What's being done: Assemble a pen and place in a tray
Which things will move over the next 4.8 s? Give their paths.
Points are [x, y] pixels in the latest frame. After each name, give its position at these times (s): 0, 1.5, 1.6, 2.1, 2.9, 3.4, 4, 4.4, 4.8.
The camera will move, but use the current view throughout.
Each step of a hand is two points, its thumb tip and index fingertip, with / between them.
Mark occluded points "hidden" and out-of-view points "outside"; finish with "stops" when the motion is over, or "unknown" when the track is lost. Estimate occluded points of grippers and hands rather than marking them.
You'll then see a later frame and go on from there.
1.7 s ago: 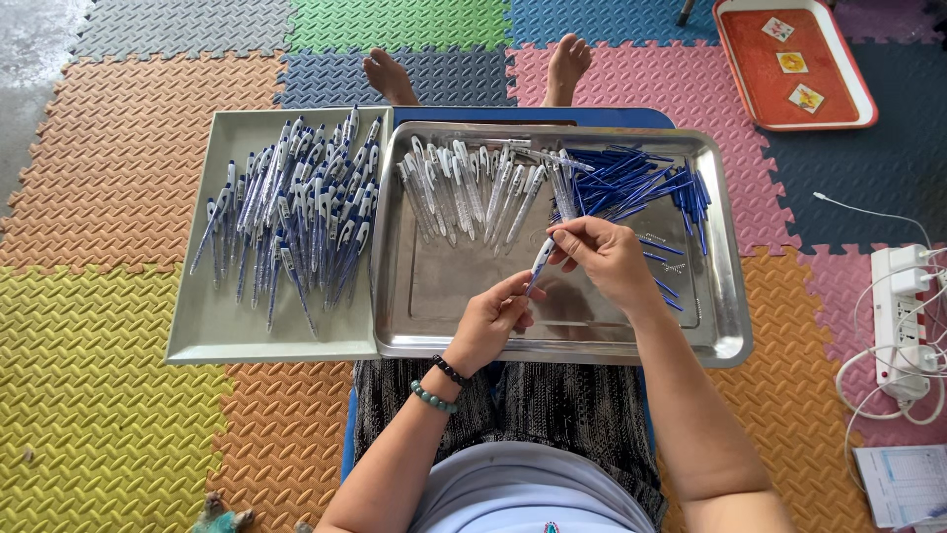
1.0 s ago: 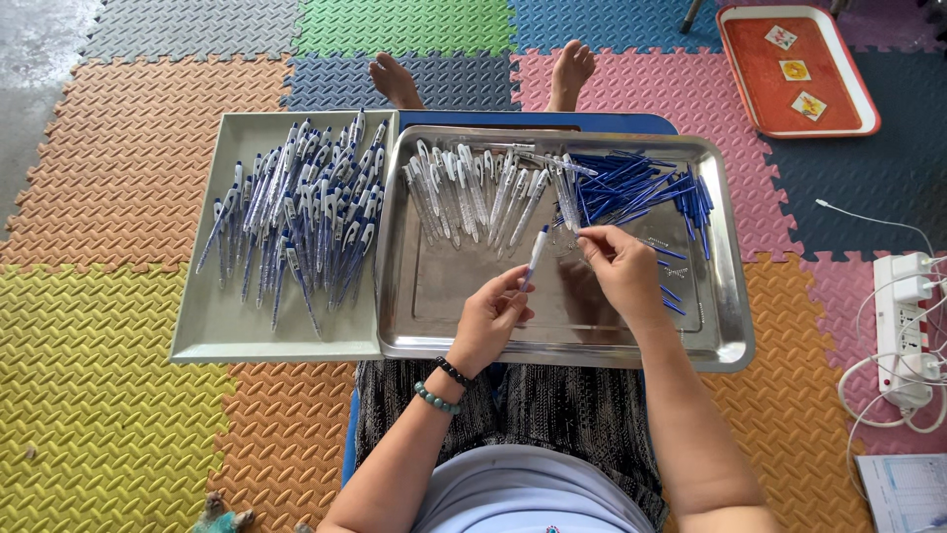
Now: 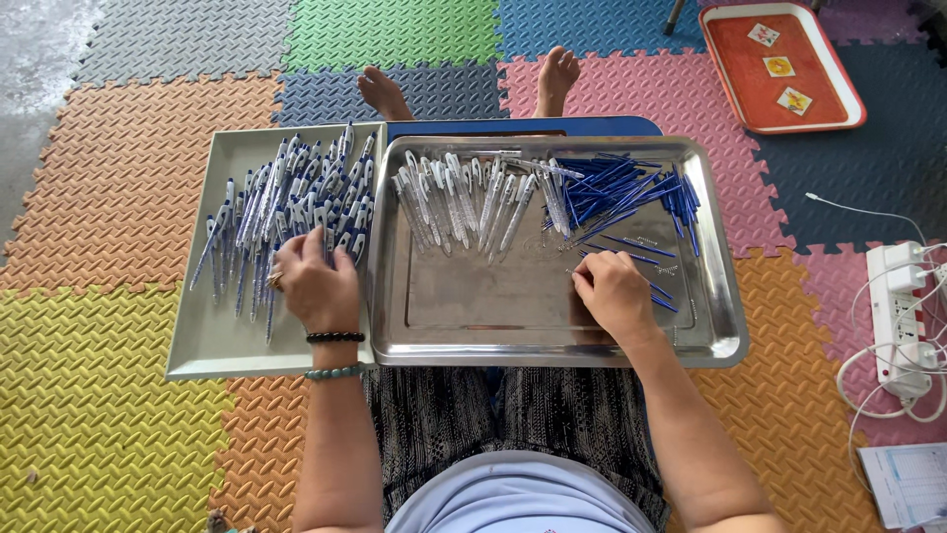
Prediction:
clear pen barrel with white clip: hidden [509, 257] [513, 264] [526, 271] [520, 267] [521, 265] [526, 270] [527, 272] [525, 282]
blue ink refill: hidden hidden hidden hidden hidden hidden [581, 234] [574, 245] [559, 263]
small metal spring: hidden [548, 256] [554, 232] [544, 232] hidden hidden hidden hidden hidden
left hand: [339, 255]/[321, 234] [511, 268]/[514, 245] [518, 272]/[520, 251] [526, 282]/[533, 261] [523, 280]/[528, 259] [522, 279]/[528, 260] [522, 285]/[532, 264] [520, 287]/[532, 265] [524, 294]/[541, 267]
right hand: [576, 276]/[580, 276] [545, 262]/[548, 256] [554, 243]/[556, 222] [553, 220]/[555, 215] [601, 240]/[600, 235] [621, 253]/[623, 252] [593, 229]/[597, 229] [590, 237]/[591, 240] [564, 262]/[566, 242]

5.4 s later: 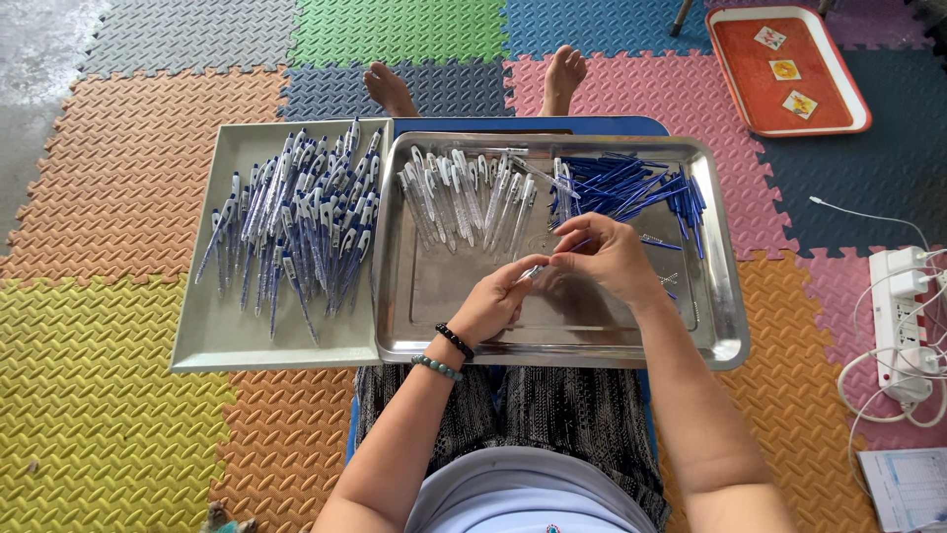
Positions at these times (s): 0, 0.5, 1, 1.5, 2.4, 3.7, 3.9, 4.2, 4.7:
blue ink refill: [546, 266] [555, 246] [538, 256] hidden hidden hidden hidden hidden hidden
left hand: [527, 282]/[545, 261] [523, 275]/[540, 252] [524, 282]/[535, 244] [519, 268]/[519, 235] [522, 267]/[523, 245] [530, 279]/[532, 252] stops
right hand: [547, 264]/[555, 232] [572, 225]/[580, 219] [544, 242]/[548, 242] [629, 224]/[633, 220] [614, 214]/[615, 212] [563, 236]/[575, 213] [566, 231]/[579, 212] [564, 227]/[579, 210] [555, 232]/[567, 215]

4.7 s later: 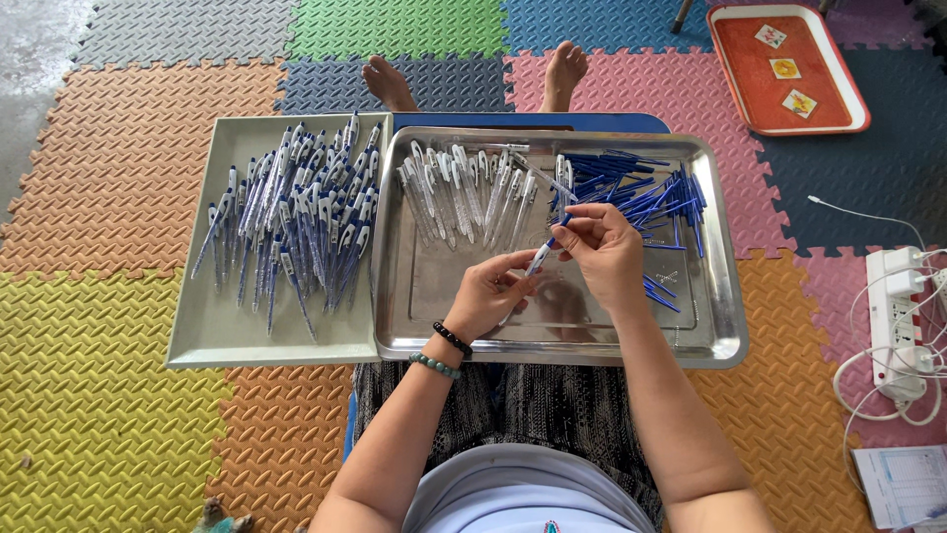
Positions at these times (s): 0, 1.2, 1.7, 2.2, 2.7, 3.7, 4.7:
clear pen barrel with white clip: [528, 274] [528, 272] [525, 269] [526, 269] [530, 259] [325, 223] hidden
left hand: [537, 281]/[538, 252] [535, 278]/[540, 252] [530, 273]/[532, 247] [530, 273]/[532, 249] [529, 269]/[530, 248] [340, 235]/[339, 206] [485, 221]/[483, 214]
right hand: [556, 229]/[569, 212] [555, 232]/[553, 227] [549, 235]/[546, 235] [548, 235]/[547, 238] [585, 219]/[579, 216] [595, 242]/[593, 239] [575, 243]/[571, 241]

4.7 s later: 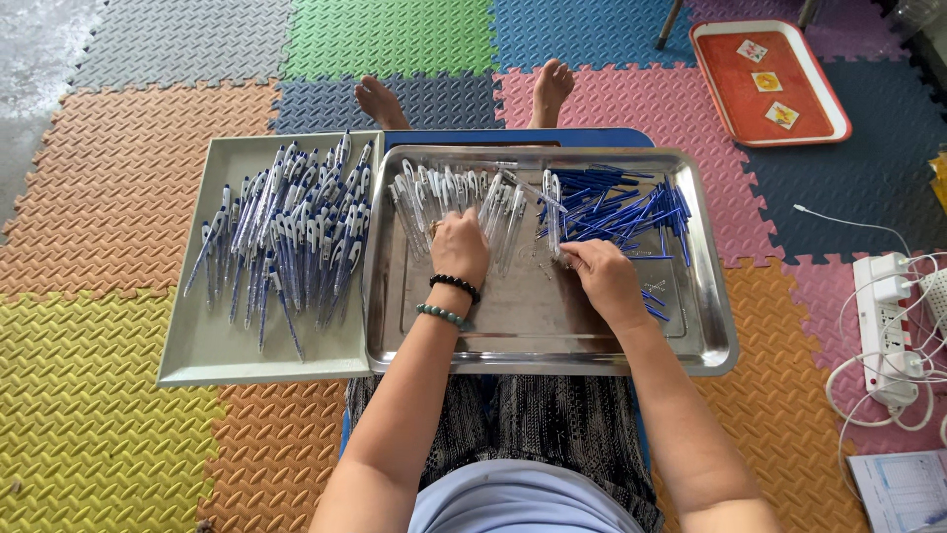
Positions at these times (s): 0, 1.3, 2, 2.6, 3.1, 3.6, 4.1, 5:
clear pen barrel with white clip: hidden [511, 245] [513, 245] [517, 246] [541, 259] [541, 259] [544, 260] [521, 245]
small metal spring: hidden hidden hidden [563, 249] [574, 222] [566, 227] [569, 227] hidden
left hand: [476, 234]/[473, 228] [512, 277]/[514, 251] [515, 274]/[513, 252] [520, 269]/[518, 254] [530, 281]/[534, 262] [529, 282]/[534, 262] [534, 282]/[538, 261] [514, 272]/[519, 241]
right hand: [563, 255]/[560, 253] [569, 255]/[566, 246] [567, 255]/[566, 247] [567, 255]/[567, 247] [580, 214]/[588, 209] [566, 225]/[574, 220] [568, 224]/[568, 225] [595, 232]/[617, 235]

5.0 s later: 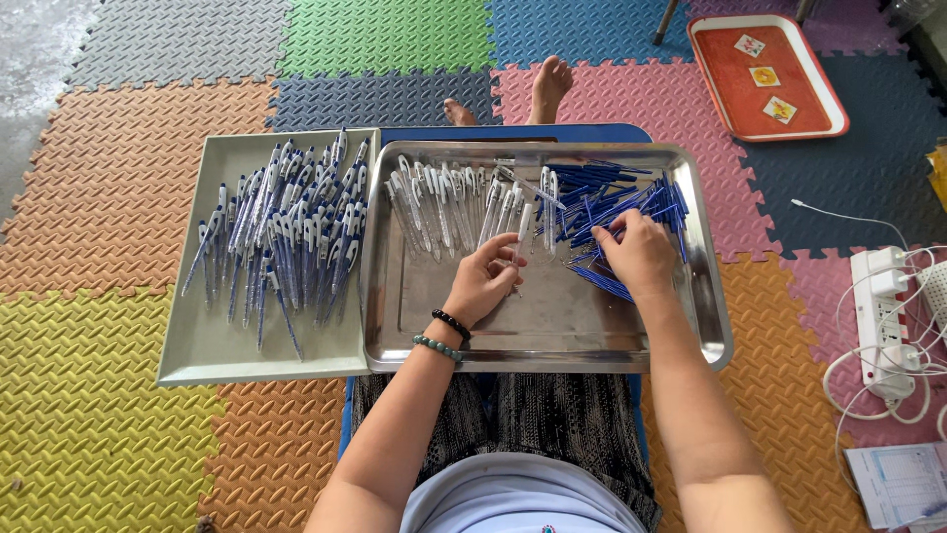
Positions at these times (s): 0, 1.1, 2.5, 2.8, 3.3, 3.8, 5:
clear pen barrel with white clip: [519, 241] [533, 257] [534, 256] [535, 253] [533, 255] [526, 252] [517, 246]
blue ink refill: [598, 237] [592, 192] [556, 222] [549, 232] [536, 251] hidden hidden
left hand: [513, 269]/[518, 237] [531, 273]/[538, 260] [534, 274]/[537, 254] [534, 272]/[536, 253] [533, 271]/[536, 252] [527, 266]/[527, 244] [520, 263]/[520, 241]
right hand: [594, 228]/[615, 231] [588, 202]/[633, 152] [559, 221]/[573, 188] [557, 221]/[562, 201] [556, 224]/[552, 220] [625, 240]/[627, 241] [577, 246]/[580, 242]

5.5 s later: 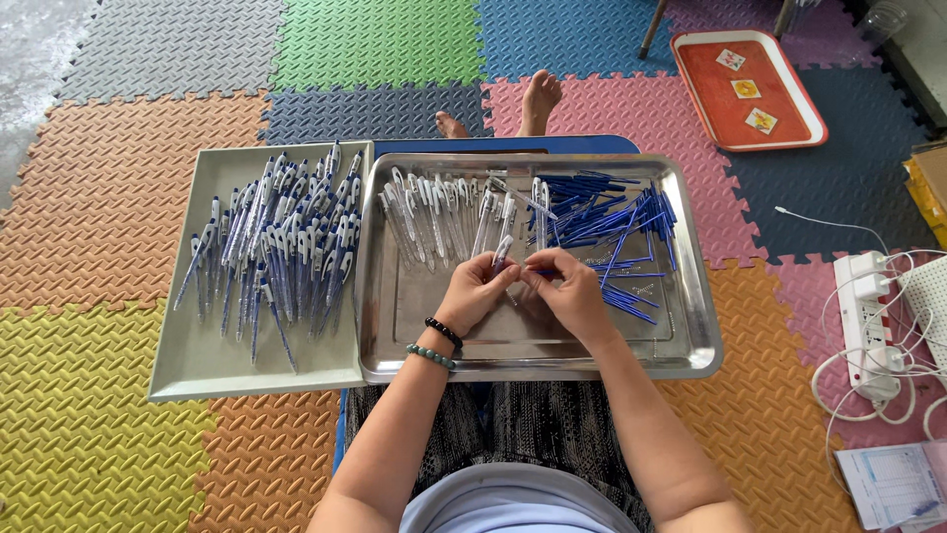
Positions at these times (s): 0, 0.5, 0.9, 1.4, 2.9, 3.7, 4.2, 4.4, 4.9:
blue pen clicker: [539, 272] [540, 262] [535, 259] [561, 231] [544, 237] stops
right hand: [520, 275]/[525, 263] [529, 263]/[535, 255] [528, 260]/[531, 251] [564, 228]/[577, 212] [546, 230]/[558, 217] [547, 232]/[554, 217] [539, 233]/[552, 220] stops

